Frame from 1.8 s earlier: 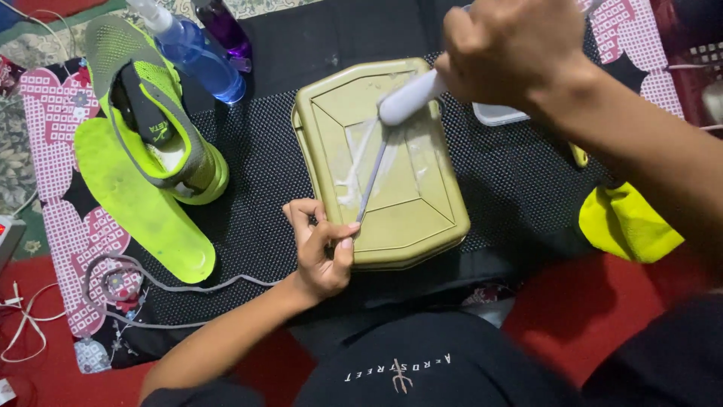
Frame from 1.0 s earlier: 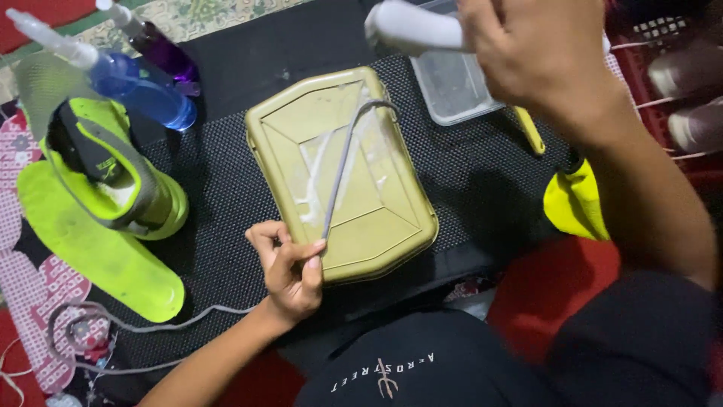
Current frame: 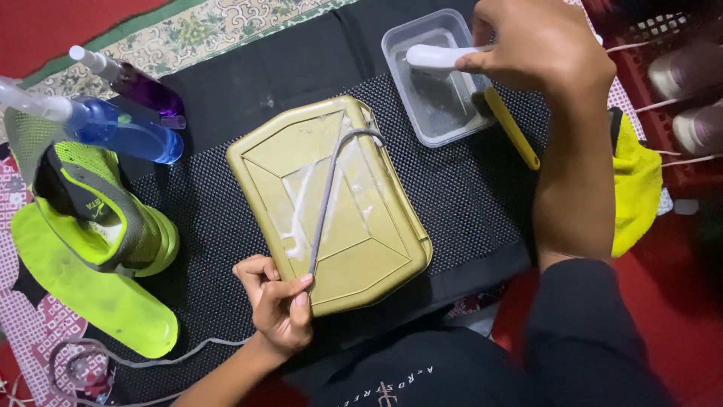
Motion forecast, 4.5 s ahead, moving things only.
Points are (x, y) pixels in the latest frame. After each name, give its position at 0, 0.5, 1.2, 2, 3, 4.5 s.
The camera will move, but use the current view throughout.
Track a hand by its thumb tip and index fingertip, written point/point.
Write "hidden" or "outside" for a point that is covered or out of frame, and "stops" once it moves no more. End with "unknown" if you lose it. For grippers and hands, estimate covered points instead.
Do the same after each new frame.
white cleaning brush: (480, 59) (483, 59) (409, 123) (370, 170) (386, 131) (352, 174)
right hand: (460, 66)/(483, 49) (462, 66)/(487, 51) (378, 99)/(424, 102) (333, 146)/(380, 154) (342, 116)/(389, 121) (310, 182)/(350, 160)

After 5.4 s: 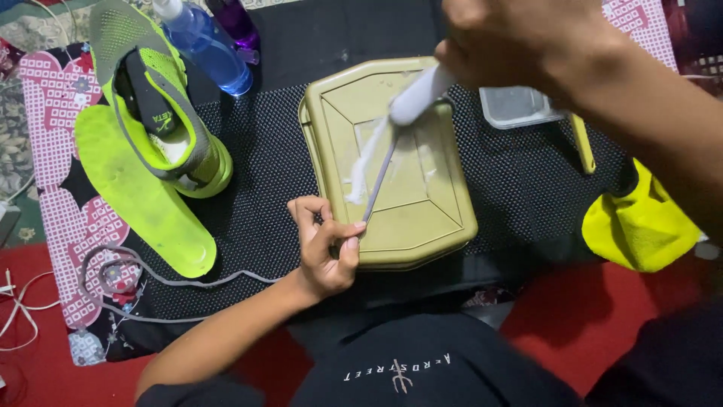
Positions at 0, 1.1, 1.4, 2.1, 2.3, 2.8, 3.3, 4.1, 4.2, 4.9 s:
white cleaning brush: hidden (471, 65) (441, 95) (435, 124) (434, 133) (438, 137) (492, 21) (440, 80) (431, 90) (421, 143)

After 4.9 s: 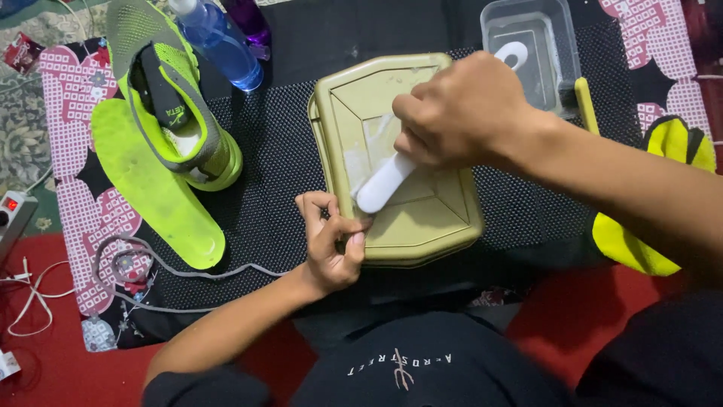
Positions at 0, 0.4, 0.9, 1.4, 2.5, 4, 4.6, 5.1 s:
white cleaning brush: (432, 138) (439, 137) (466, 83) (488, 46) (458, 112) (481, 77) (476, 96) (455, 131)
right hand: (402, 126)/(431, 116) (406, 123)/(445, 118) (449, 72)/(479, 70) (477, 27)/(510, 36) (436, 99)/(463, 100) (482, 37)/(513, 65) (457, 71)/(489, 81) (424, 116)/(460, 113)

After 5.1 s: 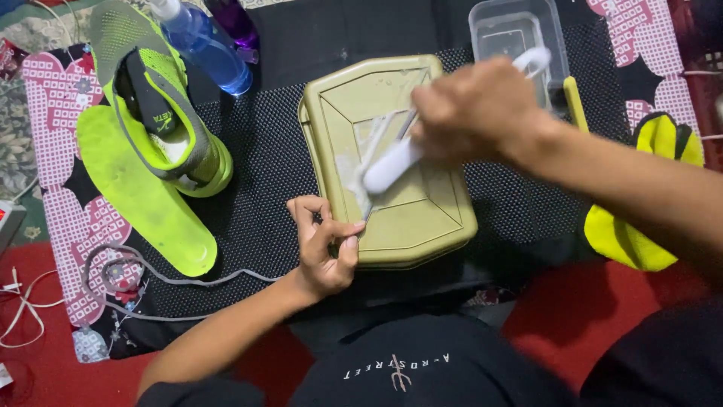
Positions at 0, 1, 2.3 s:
white cleaning brush: (446, 130) hidden (490, 69)
gray shoelace: (364, 223) (365, 222) (349, 235)

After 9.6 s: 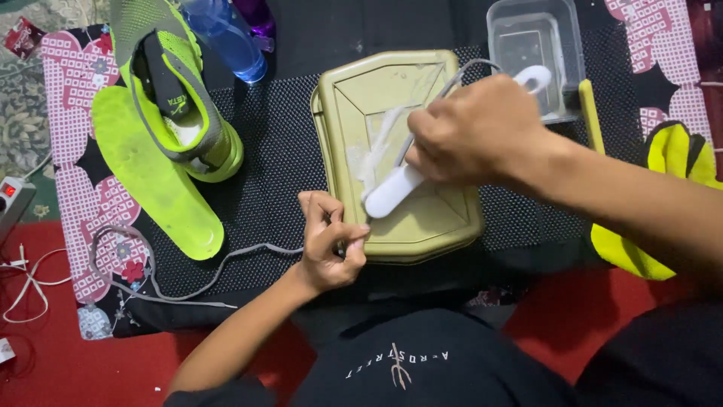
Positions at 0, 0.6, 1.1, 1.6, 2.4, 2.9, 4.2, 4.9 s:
white cleaning brush: (446, 153) (440, 153) (457, 129) (470, 76) (439, 153) (449, 136) (440, 144) (462, 117)
right hand: (406, 145)/(446, 137) (413, 147)/(436, 136) (418, 109)/(458, 112) (471, 26)/(511, 52) (413, 149)/(434, 135) (411, 126)/(453, 117) (413, 126)/(449, 137) (430, 100)/(471, 105)

